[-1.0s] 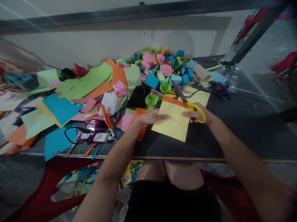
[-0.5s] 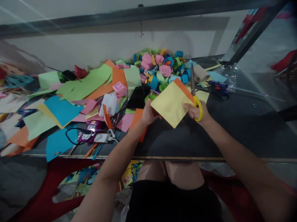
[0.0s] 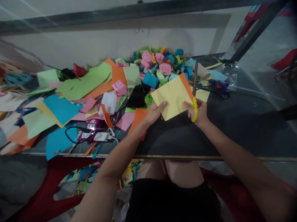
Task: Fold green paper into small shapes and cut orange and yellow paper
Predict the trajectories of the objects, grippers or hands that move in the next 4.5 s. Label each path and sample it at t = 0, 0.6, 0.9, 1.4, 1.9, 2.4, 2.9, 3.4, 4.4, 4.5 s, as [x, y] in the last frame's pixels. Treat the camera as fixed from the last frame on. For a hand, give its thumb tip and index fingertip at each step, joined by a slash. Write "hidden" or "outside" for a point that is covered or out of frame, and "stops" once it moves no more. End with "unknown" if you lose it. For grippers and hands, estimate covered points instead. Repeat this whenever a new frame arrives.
yellow paper square: [172, 98] [172, 100] [172, 100] [171, 100] [171, 100] [170, 100] [171, 101] [156, 89] [153, 87] [153, 87]
small orange paper sheet: [187, 87] [187, 91] [187, 91] [187, 91] [187, 91] [187, 92] [187, 92] [171, 79] [167, 76] [167, 76]
left hand: [168, 101]/[168, 104] [166, 101]/[166, 102] [166, 101]/[167, 102] [166, 101]/[167, 103] [166, 101]/[167, 100] [165, 101]/[165, 101] [167, 104]/[166, 101] [157, 96]/[154, 92] [154, 93]/[151, 90] [155, 93]/[151, 90]
right hand: [180, 102]/[187, 104] [182, 102]/[191, 106] [182, 102]/[191, 105] [182, 101]/[192, 105] [182, 102]/[188, 105] [182, 102]/[189, 105] [181, 102]/[189, 106] [185, 99]/[191, 101] unknown

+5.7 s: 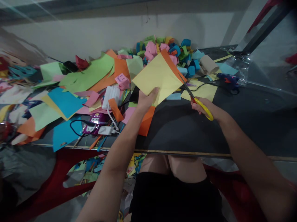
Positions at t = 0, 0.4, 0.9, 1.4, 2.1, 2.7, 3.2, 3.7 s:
yellow paper square: [157, 80] [158, 80] [160, 81] [160, 80] [159, 79] [159, 79] [162, 80] [168, 86]
small orange paper sheet: [173, 67] [174, 67] [175, 68] [175, 67] [175, 66] [174, 64] [178, 67] [184, 73]
left hand: [159, 87]/[156, 83] [159, 88]/[156, 85] [159, 88]/[157, 83] [159, 88]/[158, 85] [158, 88]/[156, 83] [159, 87]/[156, 82] [161, 89]/[159, 84] [167, 94]/[162, 85]
right hand: [187, 106]/[194, 107] [188, 104]/[193, 107] [188, 104]/[193, 107] [187, 103]/[195, 108] [185, 100]/[195, 107] [185, 101]/[195, 108] [186, 101]/[192, 106] [189, 103]/[191, 106]

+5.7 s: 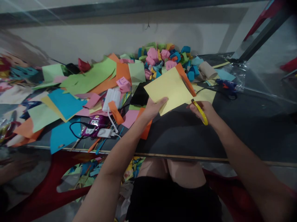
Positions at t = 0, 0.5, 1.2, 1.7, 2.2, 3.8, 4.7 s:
yellow paper square: [169, 91] [173, 96] [173, 95] [175, 98] [176, 97] [168, 93] [165, 108]
small orange paper sheet: [185, 79] [190, 82] [189, 80] [193, 84] [192, 84] hidden [164, 90]
scissors with yellow and red handles: [193, 101] [196, 101] [196, 102] [197, 102] [197, 102] [201, 96] [193, 114]
left hand: [168, 97]/[163, 89] [171, 101]/[166, 93] [171, 101]/[166, 92] [173, 103]/[170, 99] [173, 104]/[170, 96] [168, 97]/[165, 93] [155, 108]/[153, 110]
right hand: [184, 105]/[193, 112] [187, 106]/[195, 112] [186, 109]/[192, 108] [192, 110]/[193, 108] [191, 110]/[193, 109] [193, 96]/[196, 106] [168, 115]/[172, 116]

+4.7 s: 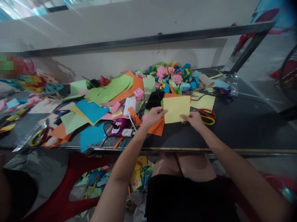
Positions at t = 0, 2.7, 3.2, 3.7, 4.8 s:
yellow paper square: [177, 109] [176, 120] stops
small orange paper sheet: [175, 96] hidden hidden [207, 101] [205, 96]
left hand: [170, 110]/[166, 112] [171, 111]/[172, 110] [171, 111]/[172, 110] [171, 112]/[172, 111] [191, 96]/[191, 98]

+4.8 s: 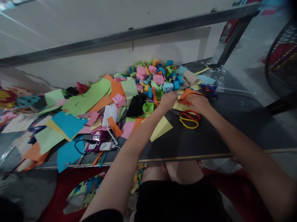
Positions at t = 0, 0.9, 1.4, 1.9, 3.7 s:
small orange paper sheet: [189, 96] [195, 99] stops
scissors with yellow and red handles: [182, 116] [194, 119] [200, 117] [200, 118] [207, 129]
large orange paper sheet: [108, 96] [108, 96] [109, 94] [111, 92] [169, 117]
left hand: [175, 98]/[175, 99] [107, 93]/[104, 94] unknown
right hand: [187, 104]/[185, 101] [206, 123]/[205, 123] [208, 123]/[208, 117] [210, 122]/[209, 121] [193, 98]/[179, 103]

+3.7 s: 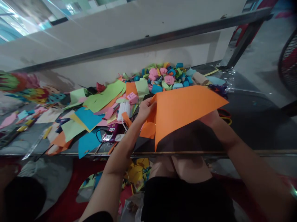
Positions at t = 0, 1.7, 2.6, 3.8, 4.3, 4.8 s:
large orange paper sheet: [182, 110] [187, 103] [186, 109] [189, 107] [187, 110] [188, 109]
green folded paper shape: [159, 106] [159, 106] [159, 106] [146, 85] hidden hidden
left hand: [160, 102]/[158, 103] [182, 91]/[176, 94] [152, 105]/[145, 101] [150, 90]/[150, 88] [149, 109]/[143, 93] [151, 113]/[149, 93]
right hand: [204, 95]/[190, 100] [186, 110]/[192, 80] [191, 100]/[187, 103] [195, 99]/[191, 101] [192, 102]/[190, 103] [192, 101]/[190, 103]

